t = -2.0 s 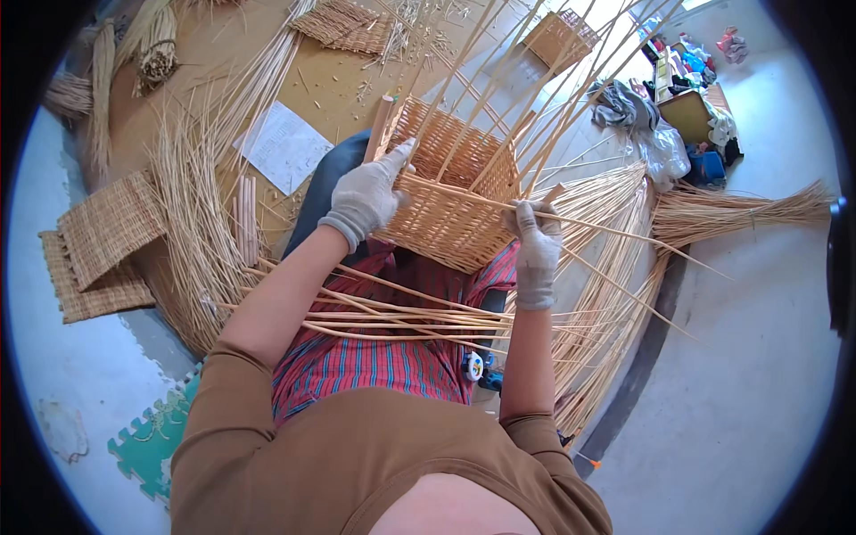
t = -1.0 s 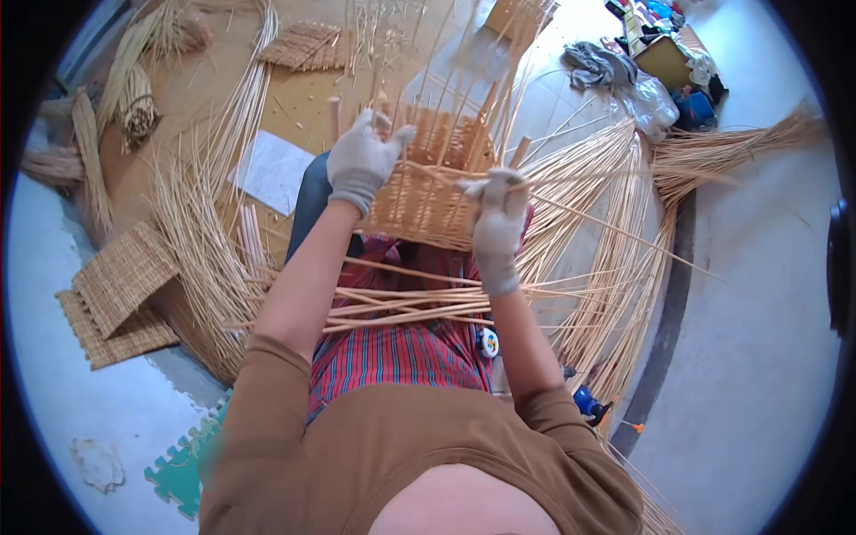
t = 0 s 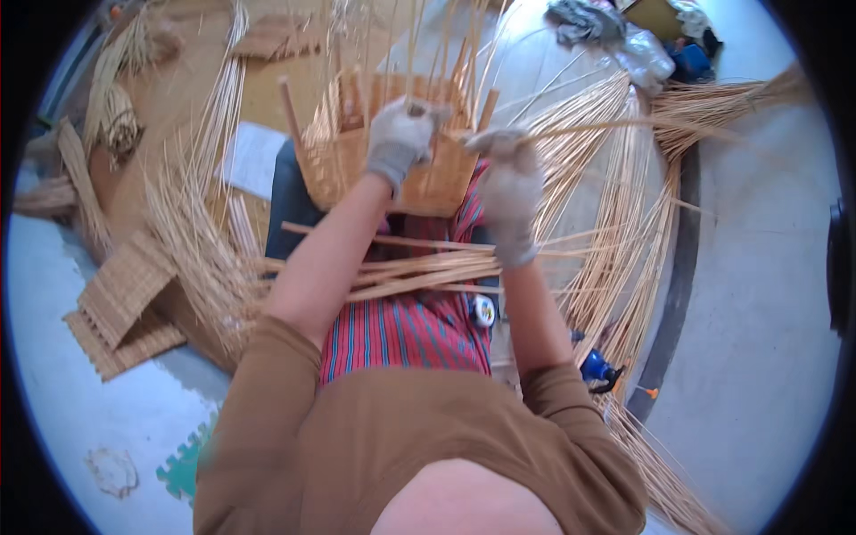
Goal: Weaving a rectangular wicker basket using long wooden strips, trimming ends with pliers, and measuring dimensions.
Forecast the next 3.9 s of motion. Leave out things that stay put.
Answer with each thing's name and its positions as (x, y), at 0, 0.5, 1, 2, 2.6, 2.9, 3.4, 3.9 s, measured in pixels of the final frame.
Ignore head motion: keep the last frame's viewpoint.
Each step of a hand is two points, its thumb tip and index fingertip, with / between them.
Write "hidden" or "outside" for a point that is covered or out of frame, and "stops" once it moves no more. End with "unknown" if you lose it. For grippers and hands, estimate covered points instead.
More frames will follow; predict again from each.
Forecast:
rectangular wicker basket with upright stakes: (388, 147) (404, 140) (402, 137) (386, 136) (401, 142) (387, 140) (399, 134) (402, 137)
long thin wicker strip: (548, 132) (574, 122) (574, 122) (574, 122) (574, 122) hidden hidden hidden
long thin wicker strip: hidden (456, 210) (401, 368) (503, 155) (347, 19) (521, 122) (526, 145) (567, 122)
left hand: (450, 114)/(433, 113) (329, 201)/(335, 185) (312, 148)/(311, 121) (272, 83)/(319, 117) (345, 134)/(333, 130) (342, 122)/(335, 118) (352, 112)/(325, 125) (394, 121)/(387, 128)
right hand: (508, 134)/(507, 135) (421, 208)/(391, 207) (278, 281)/(286, 259) (423, 143)/(432, 147) (354, 61)/(351, 7) (447, 113)/(444, 103) (443, 149)/(413, 142) (504, 119)/(519, 109)

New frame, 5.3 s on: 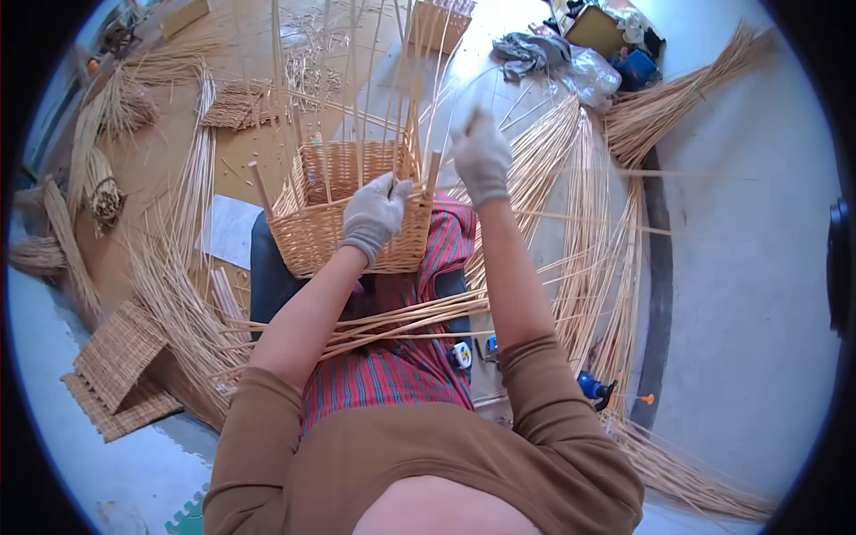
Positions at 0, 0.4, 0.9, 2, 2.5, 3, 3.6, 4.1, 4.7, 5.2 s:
rectangular wicker basket with upright stakes: (352, 209) (351, 208) (337, 194) (353, 209) (355, 207) (355, 207) (352, 205) (349, 208) stops
long thin wicker strip: hidden hidden hidden hidden (413, 322) (422, 252) (508, 209) (438, 131) (471, 176) (538, 195)
left hand: (404, 182)/(394, 193) (257, 158)/(263, 156) (425, 205)/(444, 218) (332, 273)/(318, 239) (369, 328)/(358, 314) (367, 261)/(370, 252) (359, 218)/(348, 178) (403, 192)/(399, 205) (431, 211)/(420, 159) (426, 210)/(423, 163)
right hand: (450, 135)/(468, 124) (385, 255)/(407, 232) (424, 214)/(432, 206) (434, 226)/(446, 206) (401, 304)/(395, 302) (456, 246)/(438, 236) (485, 203)/(486, 202) (440, 140)/(443, 119) (494, 163)/(478, 161) (529, 198)/(502, 185)

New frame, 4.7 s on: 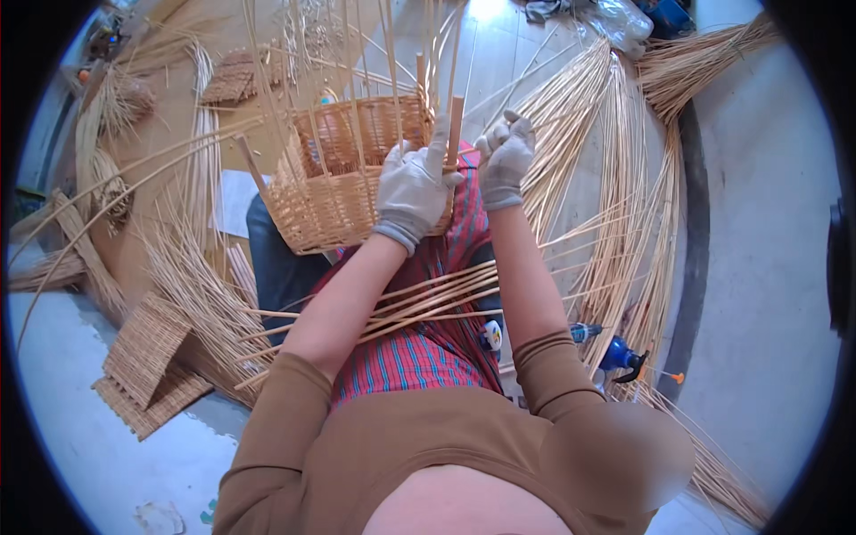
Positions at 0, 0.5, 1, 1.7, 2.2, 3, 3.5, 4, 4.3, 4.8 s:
long thin wicker strip: (502, 131) (581, 157) (278, 182) hidden hidden hidden hidden hidden hidden hidden
long thin wicker strip: hidden hidden hidden (432, 293) (465, 208) (545, 172) (389, 27) (587, 177) stops
long thin wicker strip: hidden hidden hidden hidden hidden hidden hidden hidden (417, 256) (462, 169)
left hand: (456, 174)/(439, 115) (450, 172)/(444, 119) (328, 145)/(349, 141) (402, 299)/(395, 288) (341, 231)/(348, 218) (371, 150)/(365, 133) (392, 141)/(393, 161) (395, 277)/(384, 247) (347, 268)/(342, 265) (319, 195)/(310, 195)
right hand: (528, 117)/(509, 114) (571, 160)/(539, 144) (431, 150)/(447, 131) (443, 140)/(463, 125) (484, 193)/(461, 189) (473, 153)/(480, 154) (407, 59)/(436, 6) (512, 169)/(501, 170) (412, 281)/(400, 291) (476, 168)/(486, 162)

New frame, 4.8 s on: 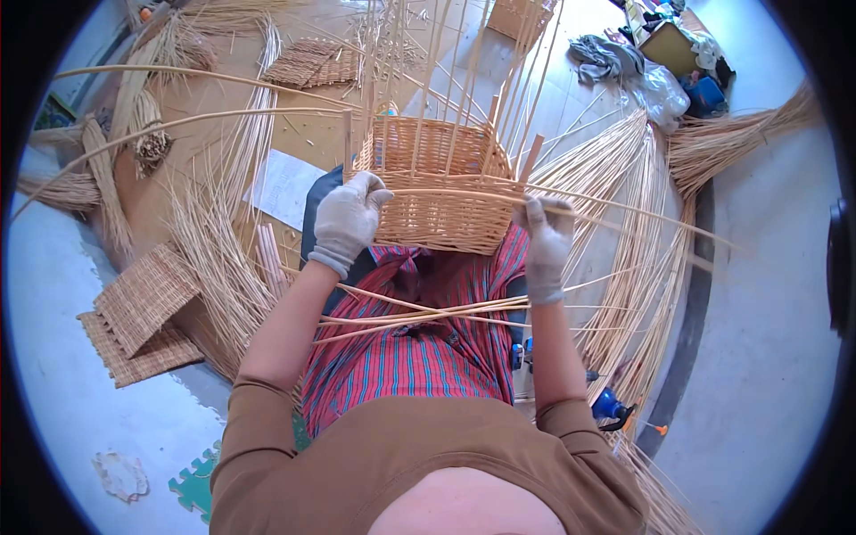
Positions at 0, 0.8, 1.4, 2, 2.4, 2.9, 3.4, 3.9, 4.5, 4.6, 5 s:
long thin wicker strip: (522, 201) (585, 202) (459, 67) (582, 186) (547, 135) (613, 159) (535, 190) (378, 136) hidden hidden hidden
long thin wicker strip: hidden hidden hidden hidden hidden hidden hidden hidden (466, 306) (458, 285) (522, 202)
left hand: (387, 193)/(377, 191) (432, 154)/(423, 168) (435, 166)/(426, 183) (431, 150)/(412, 161) (487, 172)/(477, 184) (506, 192)/(513, 141) (506, 192)/(521, 151) (425, 122)/(441, 138) (438, 318)/(441, 293) (400, 296)/(401, 283) (359, 204)/(361, 199)
right hand: (533, 203)/(541, 200) (544, 199)/(549, 200) (473, 64)/(507, 29) (557, 183)/(563, 179) (546, 127)/(555, 125) (611, 157)/(618, 148) (528, 200)/(545, 171) (488, 180)/(514, 165) (513, 159)/(539, 148) (499, 186)/(515, 172) (493, 203)/(494, 197)

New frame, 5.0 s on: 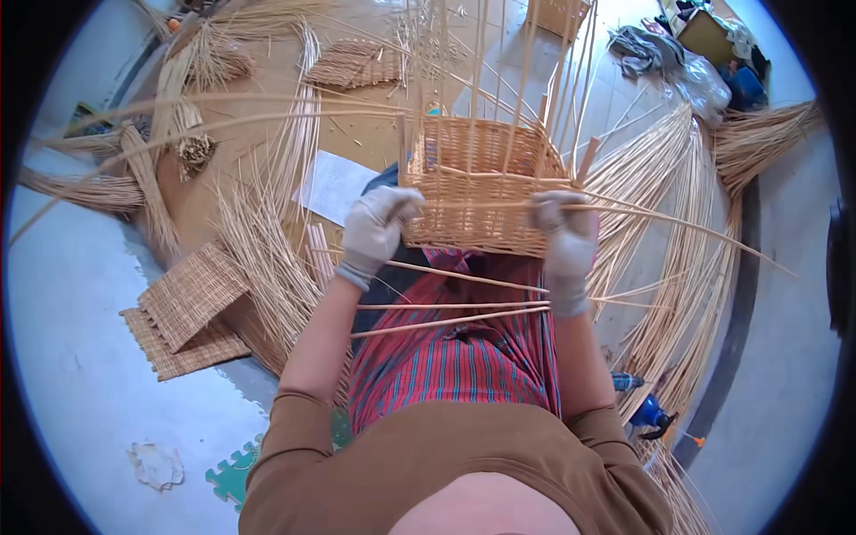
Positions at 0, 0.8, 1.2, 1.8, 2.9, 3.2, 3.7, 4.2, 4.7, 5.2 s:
long thin wicker strip: (575, 207) (590, 187) (607, 189) (534, 94) (563, 92) (562, 114) (625, 185) (653, 193) stops
long thin wicker strip: hidden hidden hidden hidden hidden hidden hidden (494, 281) (447, 326) (462, 368)
left hand: (411, 206)/(413, 202) (404, 181)/(398, 158) (449, 160)/(443, 167) (457, 169)/(447, 182) (512, 162)/(498, 184) (513, 159)/(498, 179) (531, 163)/(503, 161) (454, 257)/(455, 226) (340, 187)/(323, 162) (390, 175)/(377, 152)
right hand: (546, 207)/(547, 202) (529, 180)/(531, 178) (529, 177)/(530, 176) (521, 121)/(539, 89) (571, 109)/(596, 75) (541, 198)/(557, 178) (615, 173)/(609, 166) (587, 212)/(580, 209) (389, 293)/(367, 278) (382, 308)/(376, 288)

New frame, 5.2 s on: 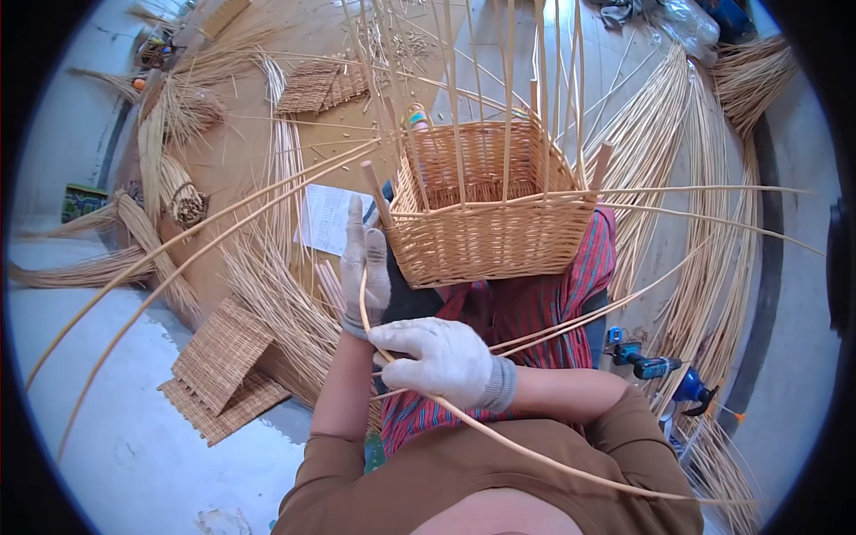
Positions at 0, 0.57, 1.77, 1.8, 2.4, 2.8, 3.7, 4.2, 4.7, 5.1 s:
rectangular wicker basket with upright stakes: (484, 206) (489, 203) (472, 203) (484, 201) (480, 208) (483, 202) (480, 200) (454, 200) (471, 197) (466, 208)
long thin wicker strip: (481, 428) (495, 410) (495, 161) (532, 178) (588, 190) (533, 108) (670, 140) (664, 174) (616, 163) (595, 202)
left hand: (373, 231)/(357, 200) (338, 168)/(381, 204) (420, 201)/(402, 203) (420, 200)/(400, 202) (393, 175)/(380, 184) (481, 182)/(472, 193) (485, 163)/(447, 152) (540, 171)/(534, 166) (550, 172)/(537, 181) (569, 198)/(559, 134)
right hand: (392, 385)/(382, 368) (439, 377)/(451, 373) (459, 148)/(471, 106) (493, 172)/(505, 141) (563, 184)/(567, 181) (526, 120)/(537, 91) (608, 161)/(598, 150) (644, 175)/(651, 173) (599, 156)/(602, 151) (570, 226)/(571, 207)

